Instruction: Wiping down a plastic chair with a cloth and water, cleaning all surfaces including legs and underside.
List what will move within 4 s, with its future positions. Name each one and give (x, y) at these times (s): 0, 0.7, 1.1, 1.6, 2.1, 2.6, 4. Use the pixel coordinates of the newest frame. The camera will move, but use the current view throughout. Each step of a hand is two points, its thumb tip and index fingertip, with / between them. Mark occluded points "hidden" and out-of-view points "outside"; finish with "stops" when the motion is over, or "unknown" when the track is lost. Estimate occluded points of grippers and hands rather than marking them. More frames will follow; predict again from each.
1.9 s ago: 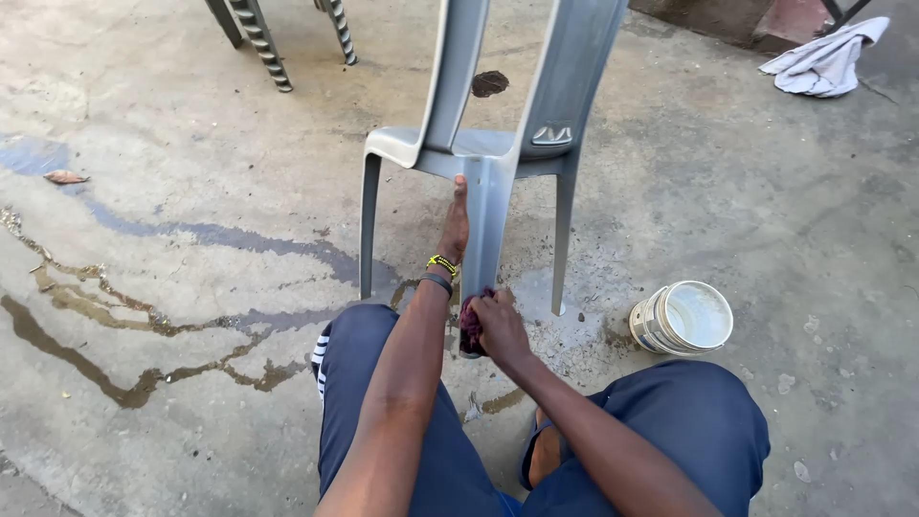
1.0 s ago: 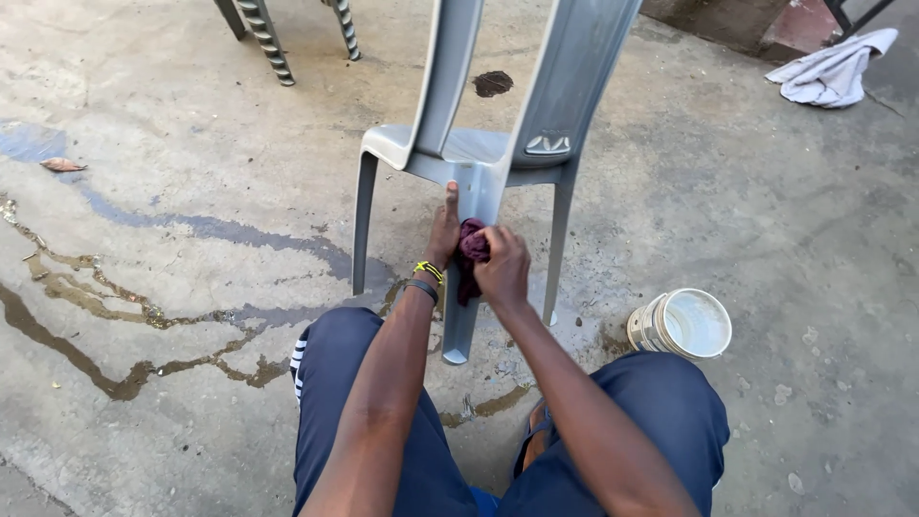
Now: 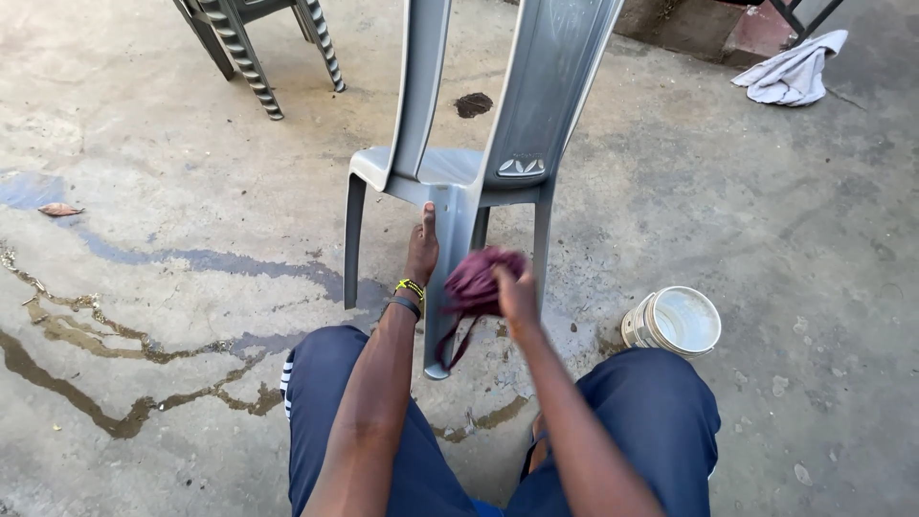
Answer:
grey plastic chair: (454, 169) (460, 179) (433, 175) (386, 198) (397, 197) (388, 190) (392, 190)
maroon cloth: (478, 283) (545, 208) (503, 205) (462, 239) (520, 204) (447, 313) (437, 373)
left hand: (427, 208)/(439, 242) (406, 231)/(386, 252) (353, 207)/(325, 205) (280, 135)/(291, 177) (285, 141)/(294, 167) (280, 124)/(308, 149) (281, 128)/(297, 135)
right hand: (484, 267)/(494, 259) (529, 175)/(539, 181) (487, 180)/(494, 172) (453, 205)/(450, 201) (519, 190)/(529, 184) (441, 321)/(446, 304) (436, 377)/(430, 374)

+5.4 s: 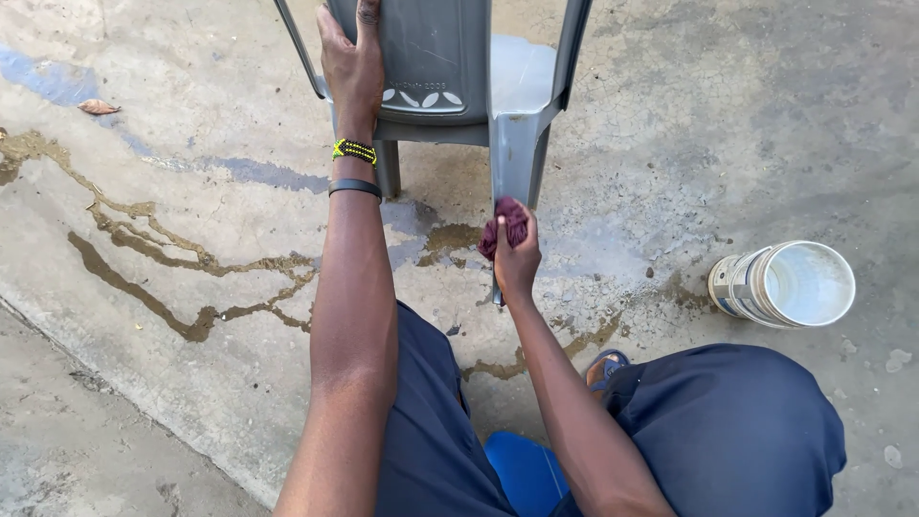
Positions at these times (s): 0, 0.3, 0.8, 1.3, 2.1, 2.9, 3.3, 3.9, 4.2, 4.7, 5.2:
grey plastic chair: (452, 79) (452, 78) (455, 79) (442, 79) (440, 106) (510, 152) (591, 80) (570, 109) (582, 107) (557, 164) (535, 126)
maroon cloth: (504, 227) (500, 269) (506, 229) (536, 264) (501, 306) (547, 316) (663, 278) (709, 240) (724, 235) (712, 171) (876, 203)
left hand: (367, 3)/(314, 2) (360, 7)/(310, 2) (370, 4)/(321, 3) (369, 4)/(320, 12) (457, 13)/(424, 12) (664, 60)/outside (789, 414)/(873, 396) (325, 18)/outside (320, 17)/(330, 30) (408, 33)/(397, 74) (359, 43)/(358, 82)
right hand: (499, 220)/(517, 206) (496, 265)/(509, 255) (505, 205)/(516, 204) (553, 238)/(545, 230) (452, 311)/(488, 239) (538, 248)/(567, 216) (663, 202)/(681, 193) (721, 181)/(699, 141) (734, 174)/(724, 134) (724, 124)/(731, 102) outside

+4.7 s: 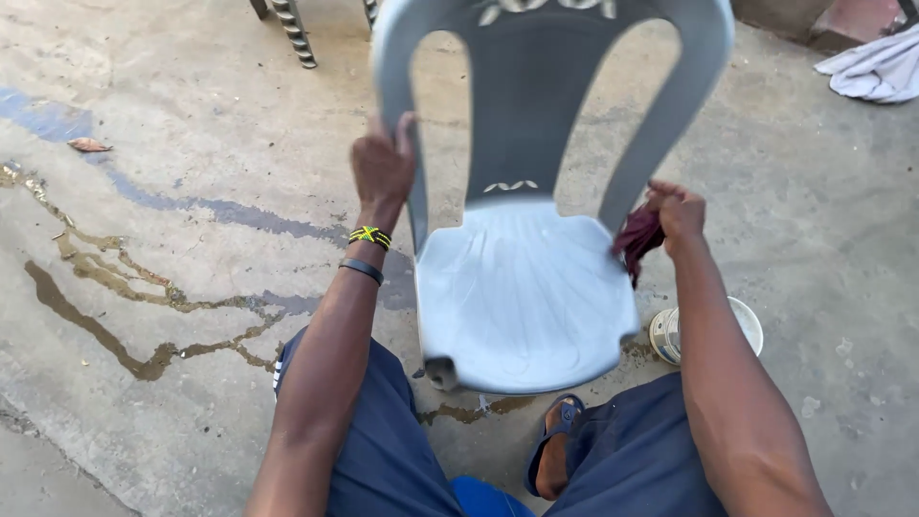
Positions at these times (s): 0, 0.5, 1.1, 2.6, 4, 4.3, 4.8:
grey plastic chair: (517, 215) (500, 187) (551, 240) (490, 227) (462, 198) (465, 188) (467, 190)
maroon cloth: (639, 234) (736, 249) (649, 321) (557, 282) (465, 267) (542, 207) (513, 216)
left hand: (407, 112)/(395, 139) (367, 115)/(362, 143) (653, 370)/(650, 321) (417, 217)/(403, 193) (372, 142)/(394, 158) (379, 140)/(403, 150) (377, 141)/(402, 151)
right hand: (644, 199)/(649, 183) (769, 213)/(770, 177) (658, 291)/(643, 259) (590, 244)/(608, 224) (457, 281)/(446, 256) (518, 210)/(532, 188) (508, 224)/(496, 200)

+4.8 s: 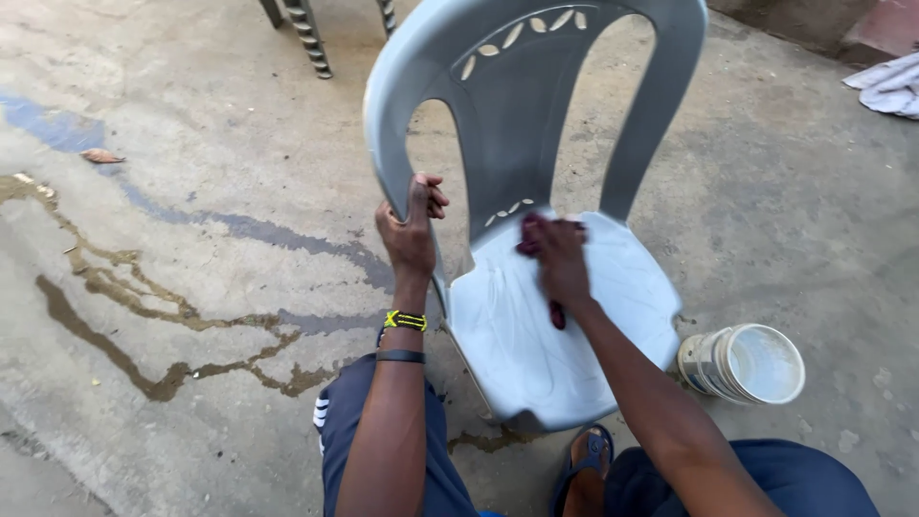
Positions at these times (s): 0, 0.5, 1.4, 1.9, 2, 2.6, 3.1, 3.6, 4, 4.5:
grey plastic chair: (517, 230) (533, 241) (538, 255) (540, 256) (539, 256) (544, 249) (528, 217) (543, 220) (545, 208) (528, 236)
maroon cloth: (546, 240) (480, 310) (627, 331) (490, 362) (485, 363) (589, 300) (536, 221) (552, 215) (510, 236) (477, 343)
right hand: (540, 248)/(528, 223) (460, 336)/(455, 321) (602, 348)/(609, 316) (465, 393)/(462, 359) (469, 398)/(461, 366) (549, 320)/(576, 287) (522, 245)/(523, 219) (538, 232)/(544, 203) (504, 257)/(504, 227) (478, 365)/(461, 344)

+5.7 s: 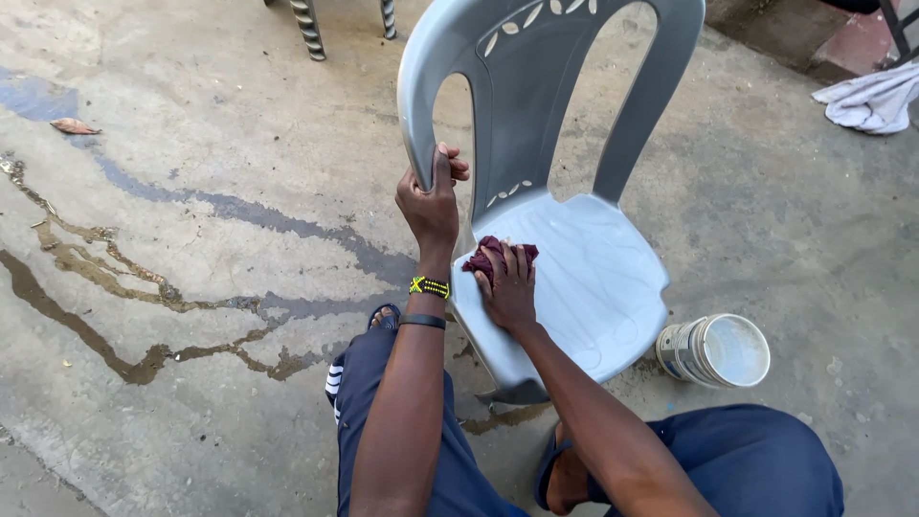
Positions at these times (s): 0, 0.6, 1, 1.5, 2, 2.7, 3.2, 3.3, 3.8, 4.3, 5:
maroon cloth: (497, 258) (525, 376) (588, 299) (571, 217) (645, 261) (608, 241) (595, 233) (592, 239) (537, 278) (534, 277) (529, 276)
left hand: (442, 144)/(461, 152) (451, 142)/(440, 138) (462, 161)/(460, 143) (460, 159)/(465, 141) (458, 160)/(463, 142) (463, 156)/(469, 137) (463, 155)/(465, 138) (463, 154)/(465, 137) (463, 153)/(462, 138) (452, 161)/(424, 140) (451, 146)/(380, 117)
right hand: (478, 272)/(483, 248) (527, 394)/(515, 364) (573, 314)/(577, 290) (574, 227)/(565, 206) (644, 271)/(651, 262) (594, 253)/(598, 229) (583, 241)/(594, 223) (574, 244)/(592, 230) (517, 296)/(518, 269) (508, 294)/(514, 267) (504, 295)/(510, 268)

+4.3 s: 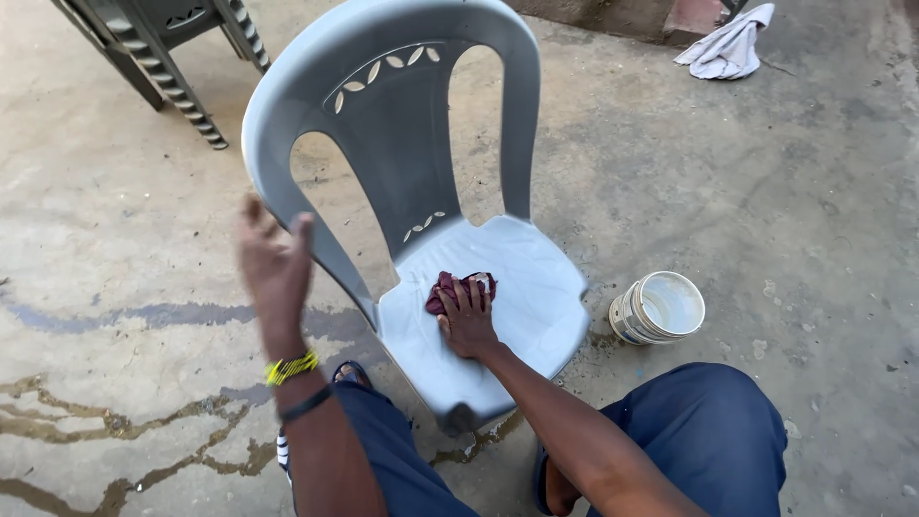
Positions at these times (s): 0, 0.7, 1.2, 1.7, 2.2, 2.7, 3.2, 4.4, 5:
maroon cloth: (459, 292) (457, 292) (410, 305) (443, 247) (418, 348) (442, 385) (421, 345) (484, 330) (515, 319)
left hand: (307, 215)/(276, 204) (306, 202)/(232, 194) (307, 207)/(284, 187) (306, 205)/(302, 194) (304, 201)/(291, 188) (307, 204)/(298, 193) (312, 202)/(297, 191) (302, 200)/(290, 185) (304, 200)/(291, 184)
right hand: (440, 315)/(439, 288) (439, 316)/(438, 290) (393, 335)/(389, 305) (420, 268)/(423, 240) (410, 377)/(394, 353) (437, 413)/(418, 387) (406, 366)/(399, 335) (471, 342)/(460, 323) (491, 338)/(496, 311)

